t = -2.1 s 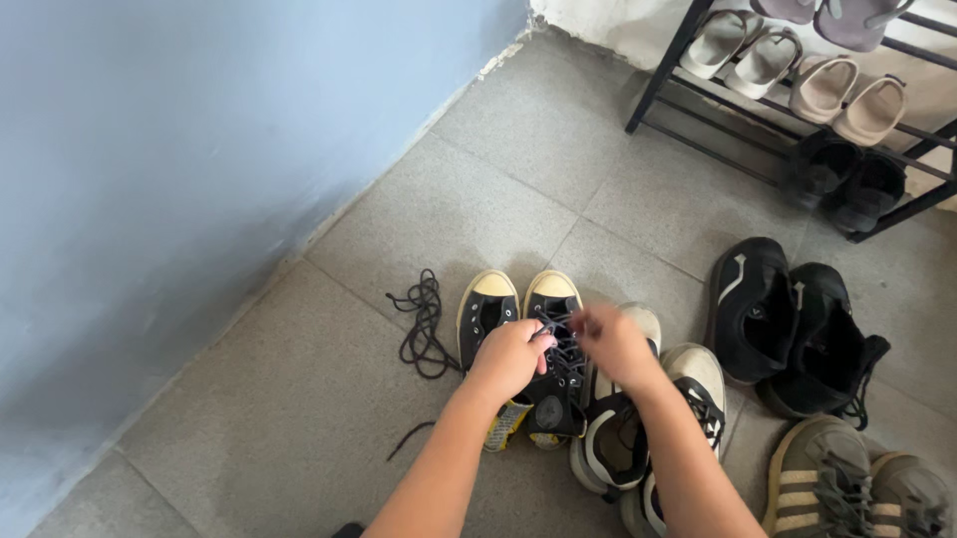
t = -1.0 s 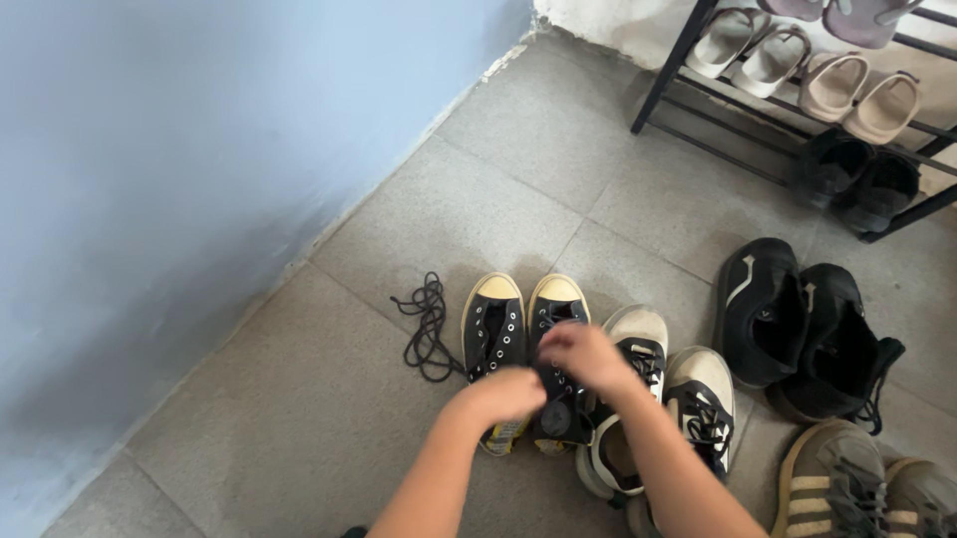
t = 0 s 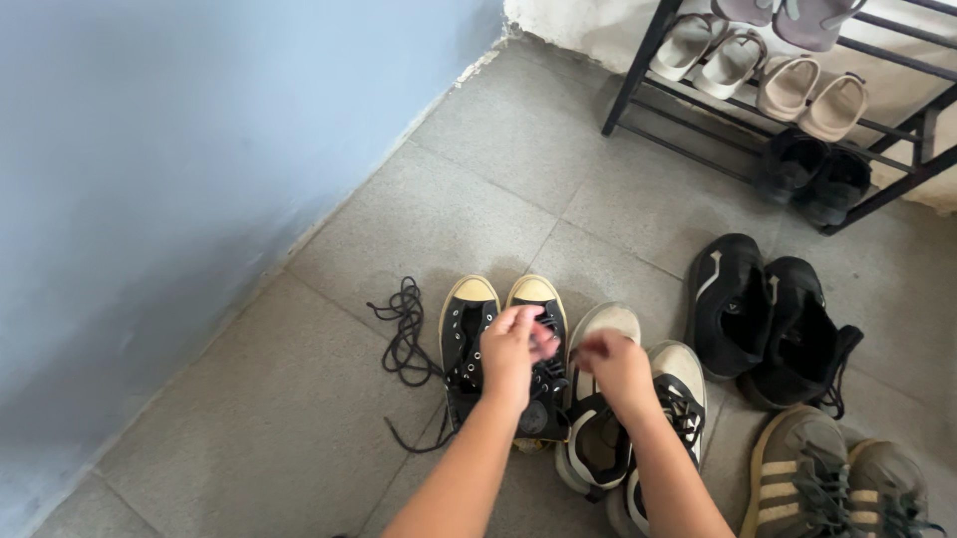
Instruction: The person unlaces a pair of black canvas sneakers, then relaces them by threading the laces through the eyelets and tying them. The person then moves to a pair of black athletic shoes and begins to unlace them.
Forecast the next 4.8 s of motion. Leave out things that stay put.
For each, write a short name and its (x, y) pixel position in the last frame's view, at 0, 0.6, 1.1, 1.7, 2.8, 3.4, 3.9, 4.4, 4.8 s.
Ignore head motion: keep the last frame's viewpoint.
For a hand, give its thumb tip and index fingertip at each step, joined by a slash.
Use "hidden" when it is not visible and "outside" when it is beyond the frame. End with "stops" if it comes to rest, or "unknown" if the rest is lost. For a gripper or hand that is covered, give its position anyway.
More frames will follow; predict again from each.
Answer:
black shoelace: (550, 359) (550, 342) (552, 345) (549, 343) (571, 372) (556, 354) (562, 344) (563, 345) (556, 338)
left hand: (536, 314)/(549, 315) (565, 372)/(570, 369) (565, 383)/(568, 385) (561, 379)/(565, 377) (558, 344)/(564, 322) (554, 331)/(551, 334) (559, 348)/(554, 317) (560, 331)/(552, 316) (570, 370)/(560, 366)
right hand: (576, 362)/(575, 350) (571, 409)/(581, 399) (578, 418)/(567, 394) (584, 408)/(571, 390) (599, 366)/(588, 360) (567, 360)/(563, 350) (574, 341)/(568, 338) stops

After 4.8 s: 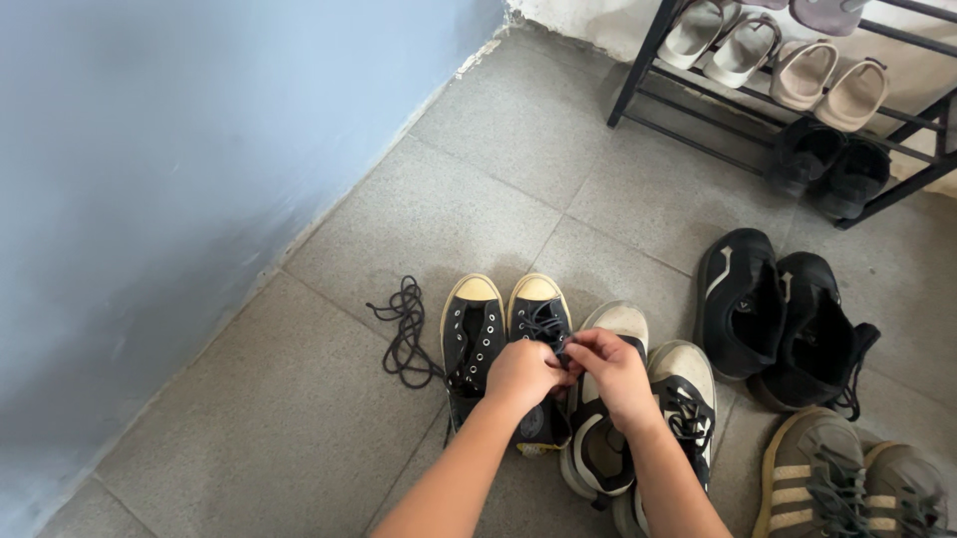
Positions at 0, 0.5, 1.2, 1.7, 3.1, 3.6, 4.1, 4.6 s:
black shoelace: (553, 341) (552, 340) (541, 347) (553, 346) (547, 350) (544, 359) (543, 348) (539, 359)
black shoelace: (405, 332) (405, 332) (405, 332) (405, 332) (405, 332) (405, 332) (398, 323) (433, 271)
left hand: (568, 374)/(557, 370) (543, 347)/(533, 339) (496, 345)/(489, 346) (548, 340)/(558, 337) (543, 345)/(556, 340) (514, 359)/(517, 357) (398, 350)/(377, 333) (435, 280)/(438, 274)
right hand: (572, 347)/(567, 344) (585, 338)/(578, 340) (585, 380)/(590, 372) (592, 346)/(577, 344) (564, 368)/(564, 355) (586, 372)/(590, 367) (541, 345)/(546, 335) (464, 280)/(461, 274)

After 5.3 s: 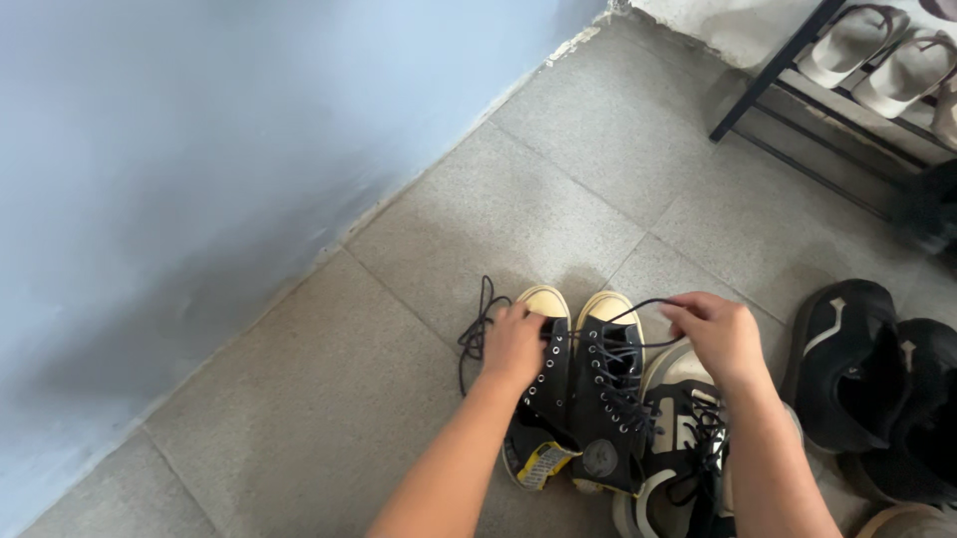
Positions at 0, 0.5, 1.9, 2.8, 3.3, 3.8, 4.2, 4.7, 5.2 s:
black shoelace: (568, 332) (606, 289) (609, 359) (690, 335) (682, 326) (659, 303) (650, 294) (649, 290) (655, 283)
black canvas high-top sneaker: (541, 389) (541, 389) (541, 389) (541, 389) (541, 389) (538, 382) (536, 381) (540, 371) (539, 369)
left hand: (544, 346)/(543, 326) (530, 302)/(531, 295) (583, 341)/(580, 335) (557, 340)/(556, 334) (566, 343)/(560, 338) (534, 336)/(537, 329) (537, 333)/(543, 331) (535, 336)/(538, 326) (529, 320)/(523, 308)
right hand: (665, 313)/(667, 308) (736, 293)/(728, 291) (611, 372)/(602, 318) (610, 353)/(604, 337) (573, 353)/(563, 337) (574, 337)/(572, 329) (556, 334)/(556, 327) (557, 335)/(560, 322) (539, 321)/(542, 311)

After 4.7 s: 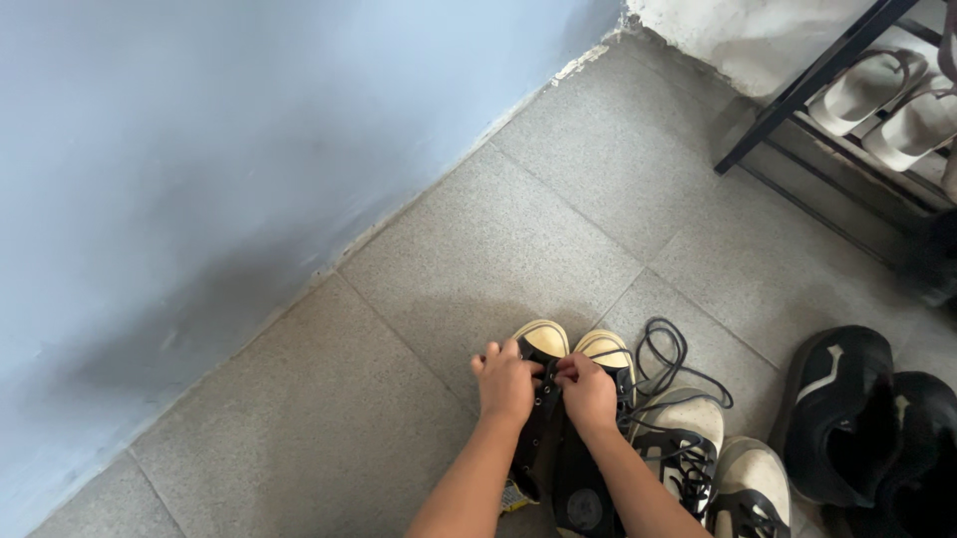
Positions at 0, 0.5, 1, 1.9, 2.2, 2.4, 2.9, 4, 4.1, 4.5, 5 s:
black shoelace: (659, 350) (667, 348) (656, 349) (650, 349) (654, 348) (654, 349) (667, 371) (581, 352) (588, 354) (612, 369) (628, 429)
black canvas high-top sneaker: (540, 418) (538, 417) (518, 422) (519, 423) (523, 424) (522, 422) (525, 436) (539, 441) stops
left hand: (536, 383)/(540, 372) (531, 366)/(526, 353) (505, 372)/(508, 354) (505, 375)/(505, 352) (508, 364)/(508, 357) (502, 338)/(500, 336) (529, 339)/(514, 311) (577, 340)/(590, 336) (585, 347)/(600, 341) (619, 371)/(629, 363) (643, 421)/(636, 425)
right hand: (559, 380)/(562, 366) (541, 365)/(545, 355) (529, 365)/(530, 370) (524, 365)/(525, 368) (526, 368)/(530, 360) (527, 376)/(536, 347) (508, 360)/(505, 349) (603, 365)/(596, 355) (607, 370)/(599, 360) (606, 386)/(616, 367) (615, 393)/(597, 388)

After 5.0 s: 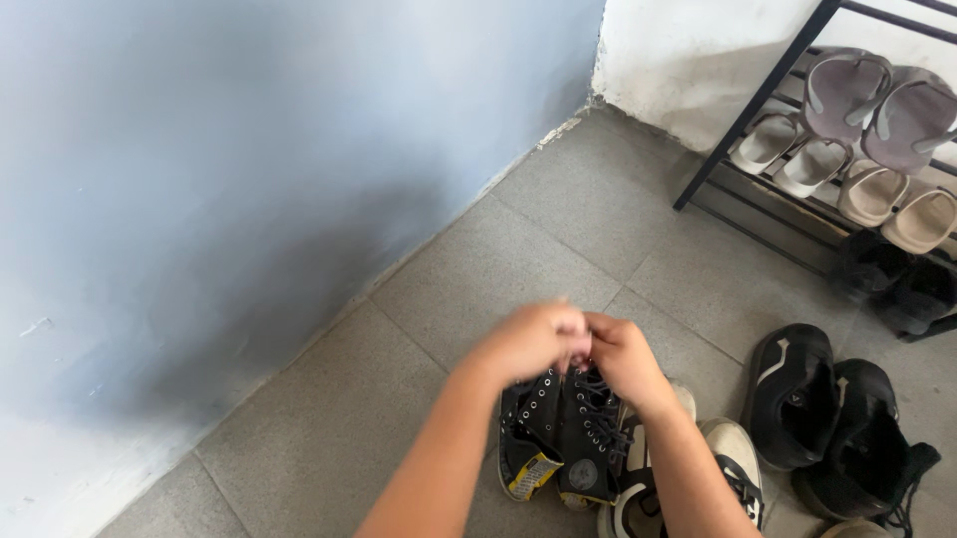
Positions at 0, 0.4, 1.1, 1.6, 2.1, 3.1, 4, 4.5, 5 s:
black shoelace: (582, 351) (566, 315) (521, 268) (606, 307) (572, 307) (572, 325) (510, 332) (505, 338) (504, 340)
black canvas high-top sneaker: (531, 420) (531, 420) (531, 420) (531, 420) (531, 420) (531, 420) (529, 395) (523, 409) (522, 410)
left hand: (584, 330)/(582, 337) (551, 302)/(558, 313) (452, 184)/(470, 183) (600, 270)/(595, 248) (604, 332)/(594, 296) (550, 316)/(556, 313) (521, 371)/(506, 354) (507, 382)/(505, 371) (510, 385)/(507, 374)
right hand: (576, 338)/(564, 336) (574, 331)/(563, 329) (573, 314)/(572, 305) (631, 273)/(610, 274) (631, 262)/(614, 256) (688, 229)/(682, 219) (546, 375)/(545, 368) (529, 377)/(529, 376) (526, 374)/(526, 375)

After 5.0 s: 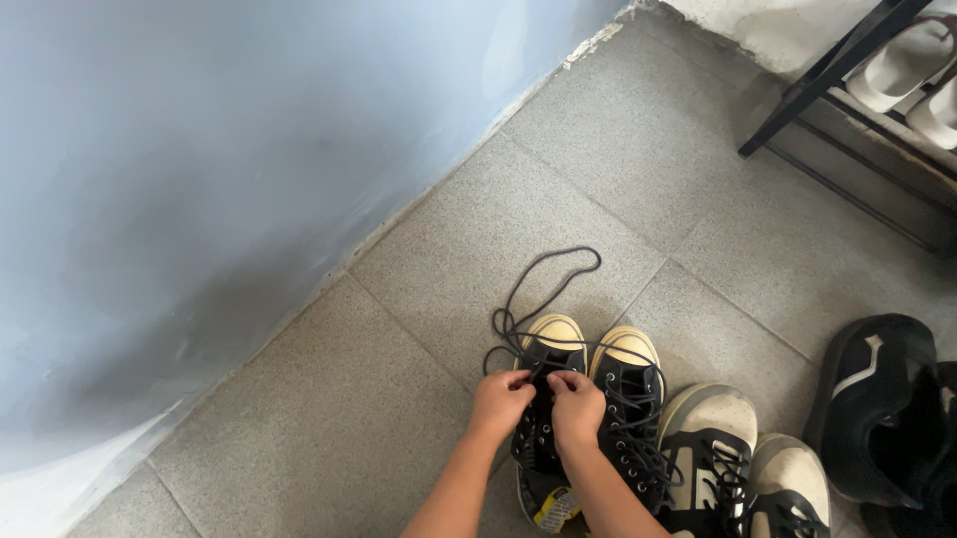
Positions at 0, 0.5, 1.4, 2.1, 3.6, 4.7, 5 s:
black shoelace: (523, 329) (525, 329) (513, 319) (495, 339) (509, 311) (519, 350) (525, 333)
black canvas high-top sneaker: (544, 423) (546, 423) (546, 426) (549, 448) (554, 416) (561, 424) (563, 425)
left hand: (530, 388)/(526, 370) (527, 383)/(526, 370) (512, 331)/(514, 334) (496, 322)/(508, 334) (510, 321)/(513, 320) (540, 379)/(534, 373) (528, 353)/(525, 343)
right hand: (550, 376)/(549, 375) (552, 379)/(551, 380) (544, 376)/(551, 361) (534, 407)/(523, 375) (552, 398)/(577, 404) (571, 404)/(594, 383) (573, 403)/(591, 390)

